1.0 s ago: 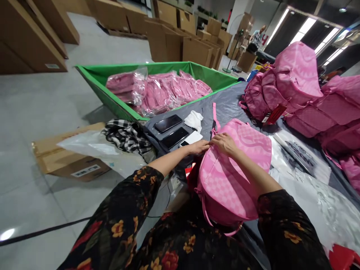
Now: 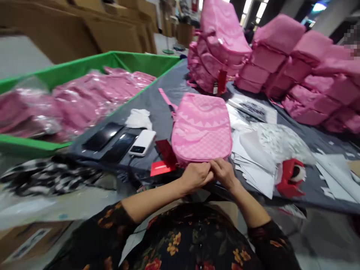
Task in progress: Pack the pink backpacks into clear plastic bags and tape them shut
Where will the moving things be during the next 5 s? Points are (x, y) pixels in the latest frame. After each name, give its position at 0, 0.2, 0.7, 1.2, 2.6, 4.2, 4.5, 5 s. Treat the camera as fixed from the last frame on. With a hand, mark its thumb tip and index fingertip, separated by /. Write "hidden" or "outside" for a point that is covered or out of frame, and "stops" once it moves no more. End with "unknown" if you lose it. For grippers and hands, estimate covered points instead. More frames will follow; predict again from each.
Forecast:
pink backpack: (201, 131) (208, 135) (206, 143) (205, 139) (205, 133) hidden (191, 133) (187, 132)
left hand: (211, 172)/(207, 172) (208, 169)/(203, 166) (195, 168)/(195, 166) (183, 152)/(180, 152) (221, 186)/(216, 185) unknown
right hand: (211, 167)/(206, 164) (216, 172)/(212, 169) (235, 138)/(236, 138) (200, 169)/(200, 164) (206, 184)/(205, 187) (219, 188)/(217, 184) (251, 173)/(255, 172) (253, 170)/(254, 173)

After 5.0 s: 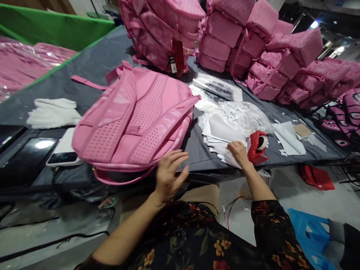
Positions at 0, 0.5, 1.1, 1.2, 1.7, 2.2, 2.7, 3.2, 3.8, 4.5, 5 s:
white tissue paper sheet: (232, 152) (207, 180) (201, 209) (202, 208) (203, 201) (167, 167) (164, 178) (165, 177) (155, 179) (165, 174) (162, 178)
left hand: (186, 166)/(188, 156) (204, 176)/(202, 180) (173, 163)/(173, 163) (172, 164)/(172, 167) (161, 170)/(163, 167) (176, 177)/(177, 174) (155, 178)/(155, 173) (161, 166)/(158, 166) (156, 169)/(157, 169) (160, 166)/(159, 165) (158, 168)/(160, 168)
right hand: (225, 147)/(227, 150) (210, 184)/(212, 171) (200, 191)/(201, 194) (201, 191)/(204, 193) (199, 188)/(204, 190) (164, 164)/(176, 166) (163, 166)/(170, 166) (167, 161)/(170, 161) (152, 168)/(158, 169) (163, 167)/(165, 163) (160, 173)/(162, 167)

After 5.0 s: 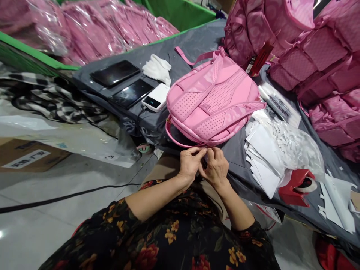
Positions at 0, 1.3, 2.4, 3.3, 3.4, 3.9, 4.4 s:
white tissue paper sheet: (204, 159) (220, 171) (218, 180) (210, 177) (209, 176) (210, 178) (207, 185)
left hand: (208, 149)/(206, 149) (209, 151)/(206, 155) (216, 153)/(211, 152) (211, 151)/(210, 153) (212, 151)/(209, 155) (214, 151)/(210, 147) (204, 167)/(199, 168)
right hand: (203, 154)/(206, 150) (310, 205)/(305, 206) (246, 164)/(244, 169) (215, 151)/(217, 152) (215, 151)/(215, 153) (211, 151)/(213, 155) (214, 157)/(214, 161)

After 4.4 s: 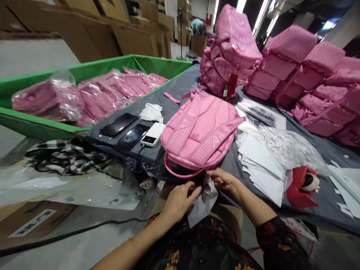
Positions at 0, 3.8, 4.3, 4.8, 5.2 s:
pink backpack: (201, 131) (222, 132) (219, 134) (205, 139) (199, 162)
white tissue paper sheet: (204, 201) (239, 208) (239, 208) (239, 208) hidden
right hand: (208, 173)/(211, 177) (236, 109)/(244, 104) (240, 104)/(248, 102) (227, 96)/(233, 96) (216, 113)/(220, 108)

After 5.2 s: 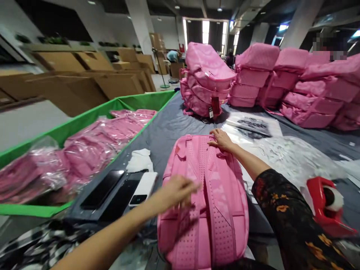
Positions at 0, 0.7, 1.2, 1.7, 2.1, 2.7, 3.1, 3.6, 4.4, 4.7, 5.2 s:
pink backpack: (202, 201) (206, 210) (209, 212) (209, 207) (208, 206) (214, 198) (209, 200) (206, 209) (210, 200) (212, 201) (215, 206)
left hand: (199, 177)/(191, 190) (193, 158)/(192, 152) (226, 154)/(216, 144) (221, 156)/(220, 150) (225, 154)/(222, 150) (245, 186)/(243, 179) (239, 181)/(241, 177) (199, 151)/(196, 142) (202, 150)/(199, 141) (216, 165)/(209, 149) (215, 166)/(210, 153)
right hand: (208, 141)/(210, 134) (214, 158)/(213, 153) (223, 151)/(215, 147) (227, 144)/(228, 145) (229, 143)/(230, 144) (219, 139)/(220, 140) (188, 138)/(188, 140) (215, 155)/(216, 144) (212, 152)/(214, 145) (215, 145)/(214, 140) (192, 148)/(188, 146)

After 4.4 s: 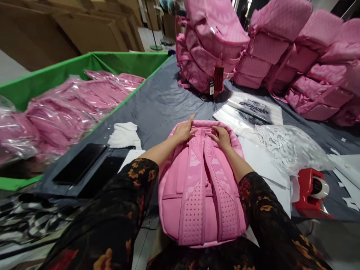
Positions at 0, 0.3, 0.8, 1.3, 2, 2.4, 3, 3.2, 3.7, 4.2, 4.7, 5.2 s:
pink backpack: (202, 184) (204, 185) (209, 190) (203, 183) (200, 176) (200, 160) (200, 156) (200, 156) (199, 183) (200, 186) (200, 175) (201, 180)
left hand: (197, 133)/(195, 123) (212, 150)/(205, 133) (211, 151)/(207, 137) (207, 148)/(207, 137) (205, 141)/(208, 136) (206, 147)/(207, 146) (210, 178)/(212, 174) (205, 173)/(205, 158) (199, 193)/(205, 176) (212, 159)/(213, 145) (210, 159)/(211, 145) (210, 153)/(210, 142)
right hand: (209, 136)/(211, 129) (213, 129)/(212, 123) (187, 129)/(183, 127) (194, 125)/(189, 121) (218, 134)/(218, 124) (199, 162)/(198, 152) (198, 195)/(194, 190) (200, 206)/(198, 204) (198, 196)/(197, 191) (223, 138)/(220, 137) (238, 125)/(238, 127) (223, 110)/(224, 116)

